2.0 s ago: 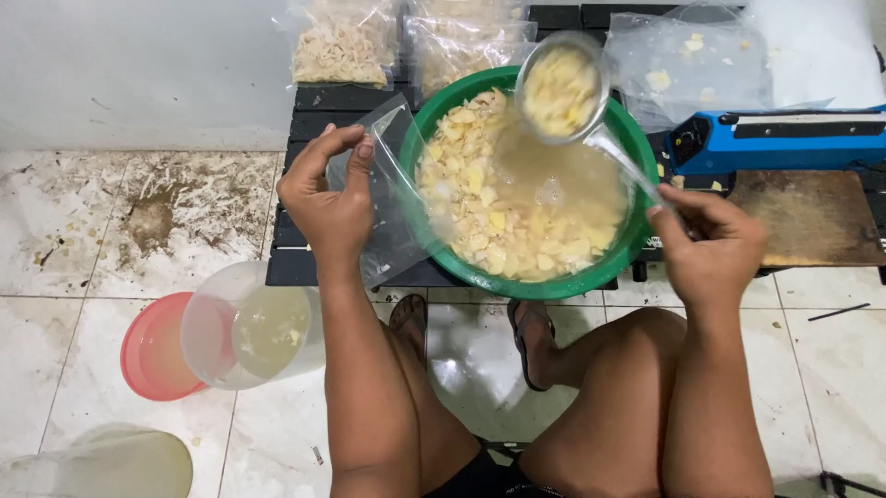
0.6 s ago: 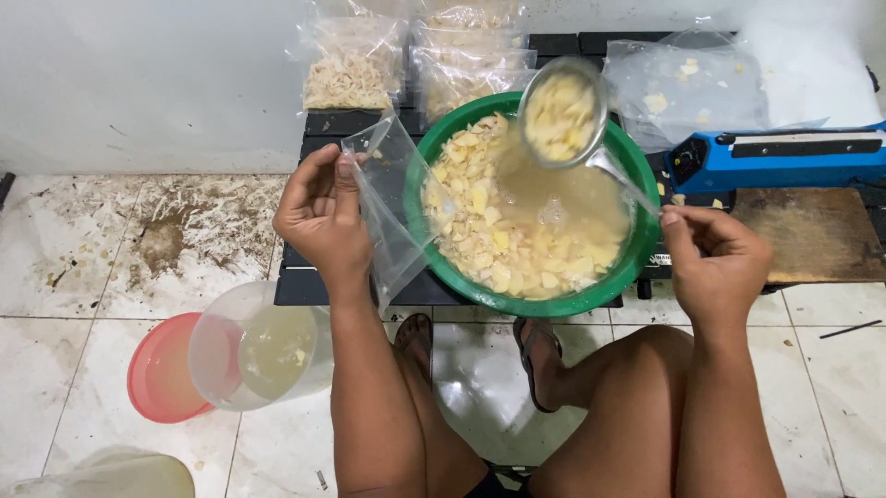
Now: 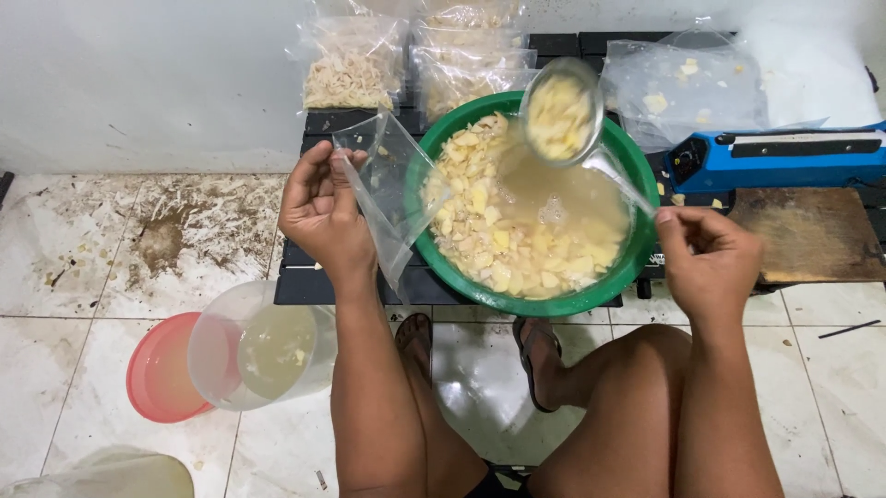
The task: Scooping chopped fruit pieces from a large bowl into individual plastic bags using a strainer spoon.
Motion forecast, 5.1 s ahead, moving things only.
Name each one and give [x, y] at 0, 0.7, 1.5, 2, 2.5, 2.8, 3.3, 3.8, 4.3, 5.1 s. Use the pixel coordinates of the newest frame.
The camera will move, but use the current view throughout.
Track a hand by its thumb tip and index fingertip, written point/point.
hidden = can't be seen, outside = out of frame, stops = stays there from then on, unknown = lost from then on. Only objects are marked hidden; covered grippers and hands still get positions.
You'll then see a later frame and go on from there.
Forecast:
metal strainer spoon: [562, 113] [580, 99] [558, 124] [574, 111] [637, 72] [555, 141] [555, 131] [537, 118] [443, 200] [421, 247]
clear plastic bag: [395, 196] [404, 192] [407, 190] [408, 191] [407, 190] [410, 193] [416, 196] [434, 208] [419, 227] [402, 274]
left hand: [341, 157]/[329, 145] [354, 155]/[342, 142] [355, 155]/[345, 142] [358, 156]/[347, 142] [359, 155]/[347, 142] [362, 154]/[350, 140] [368, 156]/[357, 141] [392, 155]/[382, 141] [397, 162]/[392, 147] [438, 174]/[437, 165]
right hand: [665, 211]/[660, 210] [678, 208]/[679, 204] [667, 214]/[669, 207] [673, 212]/[674, 208] [705, 205]/[700, 205] [669, 216]/[666, 217] [664, 216]/[663, 216] [694, 203]/[695, 193] [617, 180]/[621, 166] [527, 206]/[540, 216]

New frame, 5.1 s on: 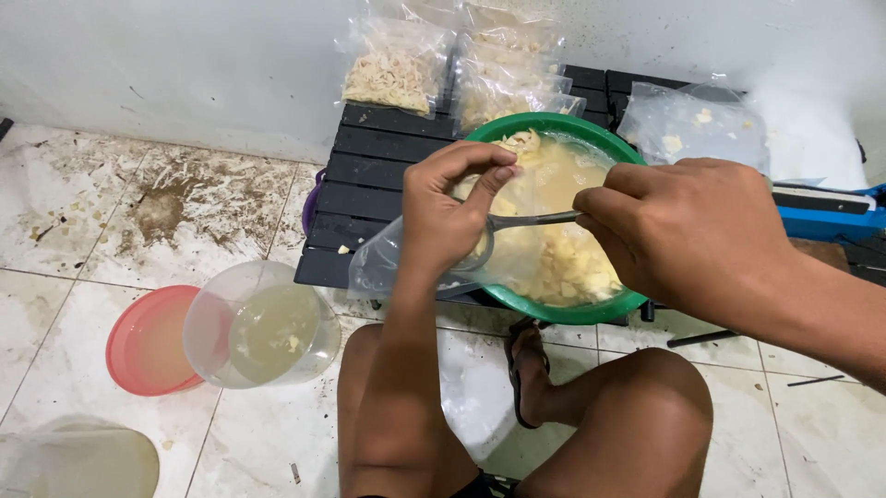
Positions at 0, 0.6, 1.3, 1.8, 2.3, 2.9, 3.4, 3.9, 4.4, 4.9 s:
metal strainer spoon: [479, 235] [467, 224] [445, 216] [437, 248] [441, 223] [448, 215] [455, 214] [452, 205] [484, 186] [458, 139]
clear plastic bag: [464, 256] [445, 262] [424, 252] [426, 258] [425, 255] [438, 236] [448, 228] [450, 220] [451, 218] [431, 177]
left hand: [513, 168]/[514, 160] [479, 191]/[486, 175] [454, 174]/[470, 166] [462, 172]/[483, 169] [450, 184]/[461, 180] [460, 188]/[461, 159] [457, 187]/[463, 176] [453, 183]/[459, 169] [442, 177]/[449, 157] [461, 233]/[439, 228]
right hand: [588, 208]/[596, 219] [585, 205]/[593, 195] [555, 208]/[553, 211] [554, 229]/[550, 232] [564, 233]/[532, 216] [578, 238]/[538, 218] [572, 262]/[546, 236] [582, 251]/[544, 224] [638, 258]/[607, 221] [607, 214]/[577, 181]

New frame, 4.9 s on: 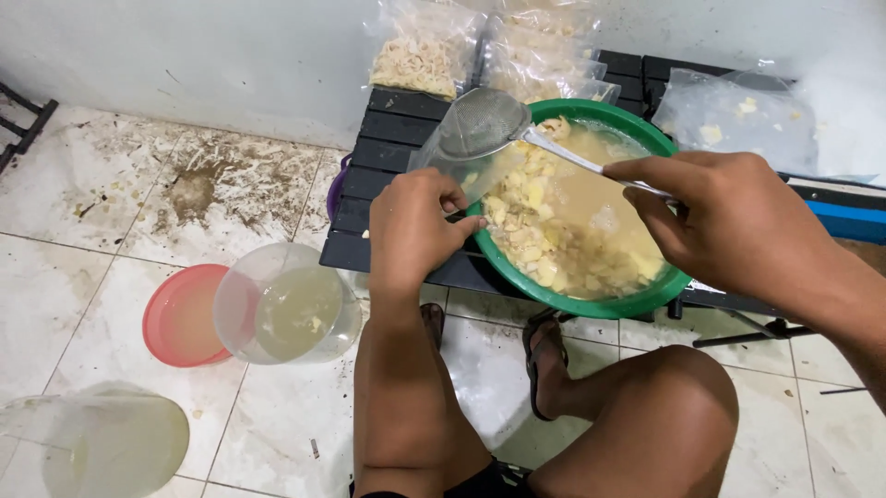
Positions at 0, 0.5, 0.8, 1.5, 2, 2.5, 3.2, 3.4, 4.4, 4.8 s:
metal strainer spoon: [485, 125] [472, 106] [480, 101] [476, 145] [551, 113] [644, 137] [605, 142] [608, 145] [593, 191] [592, 190]
clear plastic bag: [455, 163] [453, 141] [459, 150] [453, 190] [456, 190] [468, 187] [471, 181] stops
left hand: [484, 221]/[461, 216] [450, 173]/[452, 169] [447, 183]/[454, 182] [437, 150]/[434, 121] [439, 148]/[439, 133] [449, 148]/[445, 134] stops
right hand: [637, 206]/[606, 170] [617, 175]/[595, 148] [631, 173]/[608, 144] [643, 203]/[609, 168] [744, 186]/[721, 162] [789, 237]/[760, 205] [701, 207]/[693, 194] [711, 209]/[696, 200] [703, 226]/[704, 225] [707, 234]/[703, 226]

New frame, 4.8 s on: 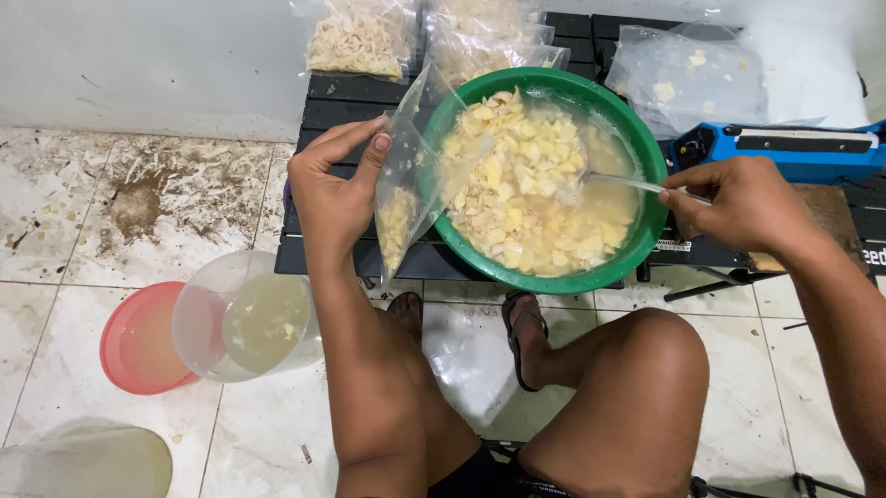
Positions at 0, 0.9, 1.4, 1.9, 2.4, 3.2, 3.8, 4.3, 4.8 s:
metal strainer spoon: [548, 163] [545, 157] [549, 159] [547, 163] [543, 164] [548, 162] [545, 160] [569, 114] [626, 26]
right hand: [665, 196]/[661, 189] [662, 197]/[658, 192] [662, 203]/[658, 195] [661, 207]/[662, 202] [660, 210]/[658, 202] [665, 205]/[664, 197] [664, 203]/[663, 196] [697, 191]/[694, 180] [750, 156]/[754, 131]

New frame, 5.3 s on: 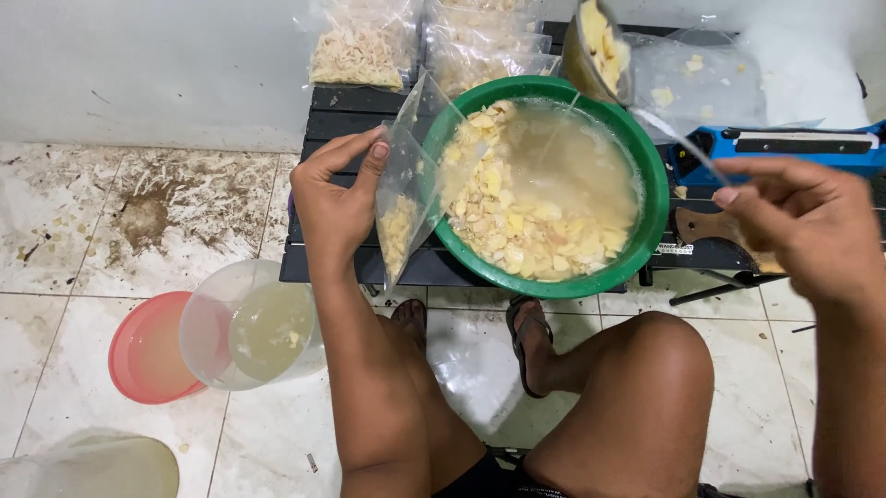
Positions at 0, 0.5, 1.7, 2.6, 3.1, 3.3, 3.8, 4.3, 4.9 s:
metal strainer spoon: [599, 54] [572, 123] [584, 119] [615, 97] [616, 97] [616, 97] [587, 110] [612, 84] [602, 87]
right hand: [719, 197]/[713, 169] [671, 246]/[660, 225] [671, 245]/[675, 221] [726, 221]/[705, 197] [728, 225]/[707, 196] [728, 229]/[708, 195] [679, 248]/[670, 219] [686, 249]/[675, 220] [662, 243]/[669, 219]

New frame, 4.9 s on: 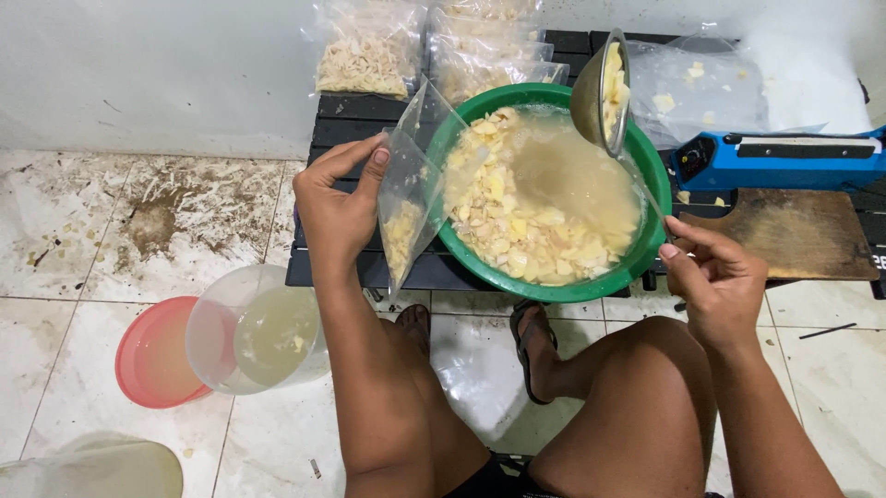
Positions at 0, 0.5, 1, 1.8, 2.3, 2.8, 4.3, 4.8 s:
metal strainer spoon: [602, 94] [603, 110] [626, 146] [569, 140] [563, 160] [569, 145] [589, 125] [596, 117]
right hand: [664, 248]/[670, 223] [736, 213]/[732, 183] [801, 169]/[773, 152] [719, 206]/[704, 194] [692, 224]/[683, 207] [683, 231]/[678, 208] [665, 253]/[667, 234] [663, 258]/[673, 240]

